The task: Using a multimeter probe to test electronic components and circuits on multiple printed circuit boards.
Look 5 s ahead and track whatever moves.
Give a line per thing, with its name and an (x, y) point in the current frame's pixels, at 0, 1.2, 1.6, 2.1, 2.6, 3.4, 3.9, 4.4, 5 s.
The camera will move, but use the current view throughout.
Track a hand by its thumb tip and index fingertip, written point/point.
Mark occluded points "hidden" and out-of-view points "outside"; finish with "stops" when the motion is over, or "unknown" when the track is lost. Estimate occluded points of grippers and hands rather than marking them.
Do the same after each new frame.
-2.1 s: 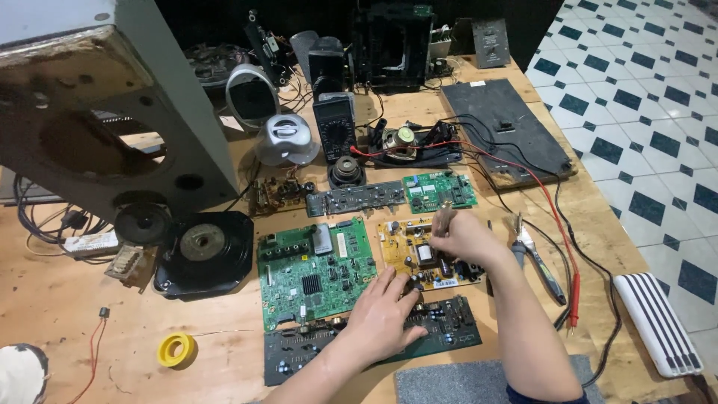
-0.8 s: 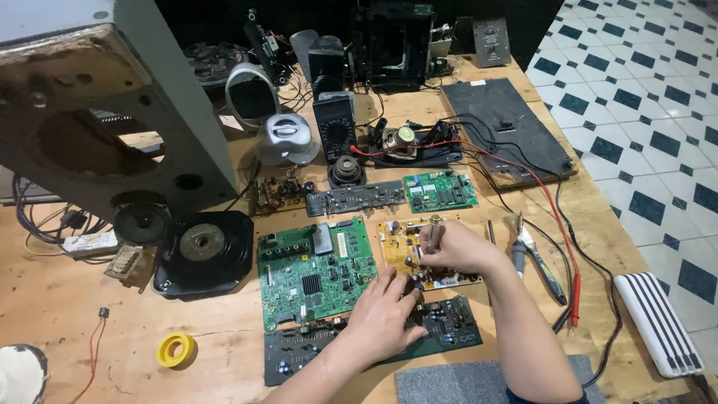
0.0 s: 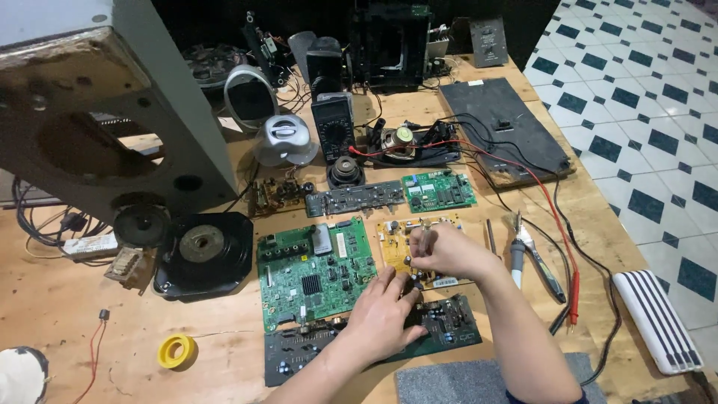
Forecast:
clear-handled tester screwdriver with brass cap: (424, 241) (420, 241) (424, 240) (417, 241) (418, 241) (413, 253) stops
right hand: (413, 263)/(417, 263) (409, 262)/(413, 260) (407, 261)/(409, 258) (409, 259)/(410, 261) (408, 262)/(408, 262) (397, 270)/(395, 268) (401, 267)/(400, 268) (413, 264)/(408, 266) (410, 264)/(408, 266)

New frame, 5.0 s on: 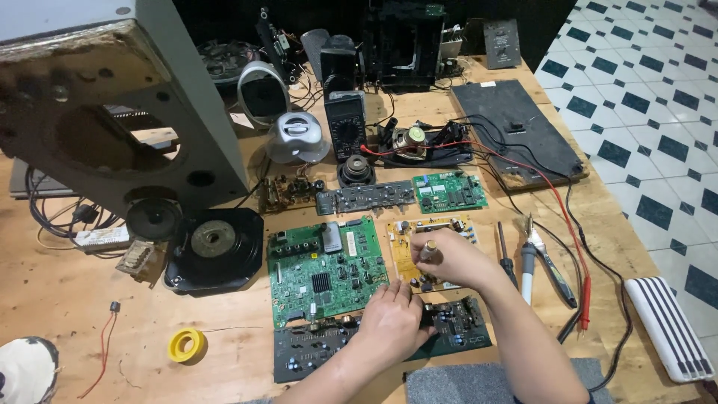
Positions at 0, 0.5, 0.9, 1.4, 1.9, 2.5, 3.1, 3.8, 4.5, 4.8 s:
clear-handled tester screwdriver with brass cap: (427, 252) (422, 252) (420, 249) (417, 251) (425, 248) (423, 248) (419, 251) (425, 230) stops
right hand: (420, 264)/(418, 266) (415, 264)/(413, 264) (403, 262)/(403, 260) (405, 263)/(404, 262) (418, 260)/(414, 259) (412, 259)/(412, 260) (406, 261)/(405, 261) (411, 241)/(414, 246) (410, 239)/(416, 249) (413, 245)/(418, 252)

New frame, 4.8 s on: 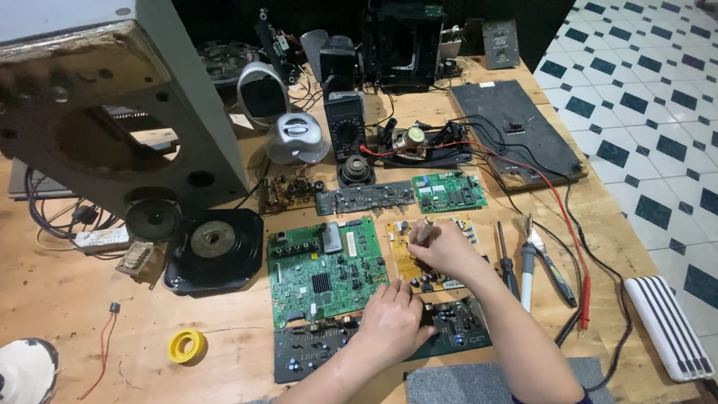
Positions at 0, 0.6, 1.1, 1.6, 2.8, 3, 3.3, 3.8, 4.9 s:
right hand: (412, 245)/(418, 251) (402, 240)/(405, 243) (402, 245)/(401, 245) (403, 247)/(400, 247) (406, 235)/(405, 235) (409, 236)/(405, 236) (408, 235)/(408, 235) (411, 233)/(409, 232) (398, 226)/(399, 225)

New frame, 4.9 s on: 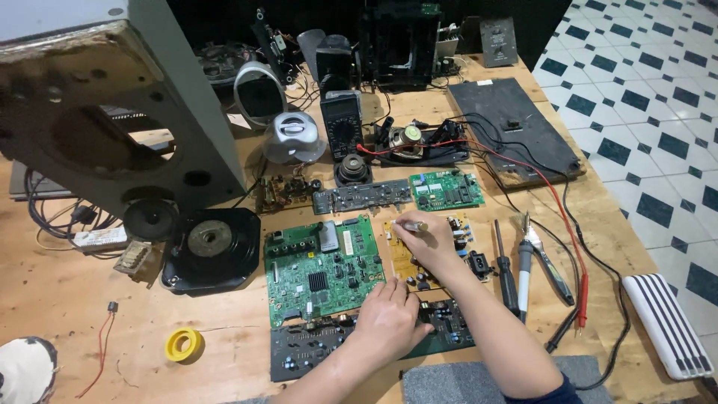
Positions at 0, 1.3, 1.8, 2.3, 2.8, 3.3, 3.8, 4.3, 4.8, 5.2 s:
clear-handled tester screwdriver with brass cap: (412, 227) (414, 224) (449, 245) (480, 267) (469, 274) (471, 274) (461, 282) (457, 289) (465, 280) (461, 277)
right hand: (394, 225)/(396, 224) (397, 230)/(399, 240) (426, 257)/(429, 263) (448, 266)/(448, 268) (443, 272)/(441, 276) (446, 277)/(445, 279) (435, 275)/(432, 273) (433, 282)/(432, 277) (439, 276)/(438, 274) (438, 271)/(436, 269)

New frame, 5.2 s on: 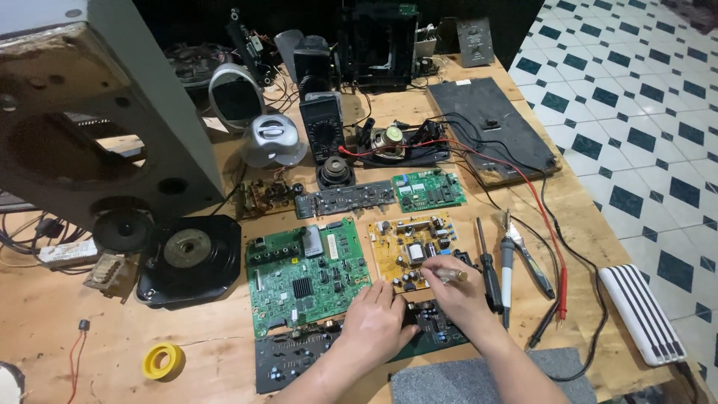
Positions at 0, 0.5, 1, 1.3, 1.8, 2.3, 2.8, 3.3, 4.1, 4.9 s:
clear-handled tester screwdriver with brass cap: (448, 275) (435, 250) (436, 254) (431, 258) (428, 258) (434, 266) (436, 272) (436, 266) (467, 255) (480, 248)
right hand: (425, 271)/(423, 268) (419, 258)/(427, 276) (419, 265)/(420, 265) (418, 266)/(418, 267) (417, 265)/(422, 269) (417, 271)/(416, 273) (411, 284)/(416, 294) (412, 281)/(414, 282) (441, 257)/(438, 254) (457, 253)/(454, 256)

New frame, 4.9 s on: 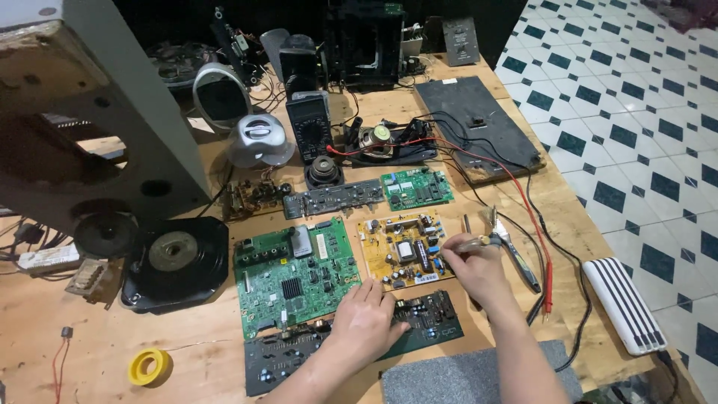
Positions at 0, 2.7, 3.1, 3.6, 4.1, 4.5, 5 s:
clear-handled tester screwdriver with brass cap: (469, 245) (417, 306) (319, 320) (310, 337) (309, 339) (311, 336) (315, 342)
left hand: (407, 326)/(390, 293) outside outside/(271, 372) (260, 374)/(261, 316) (263, 387)/(262, 317) stops
right hand: (446, 250)/(443, 253) (370, 310)/(366, 308) (290, 332)/(290, 329) (279, 348)/(282, 342) (282, 350)/(285, 346) (283, 347)/(286, 343) (282, 345)/(293, 348)

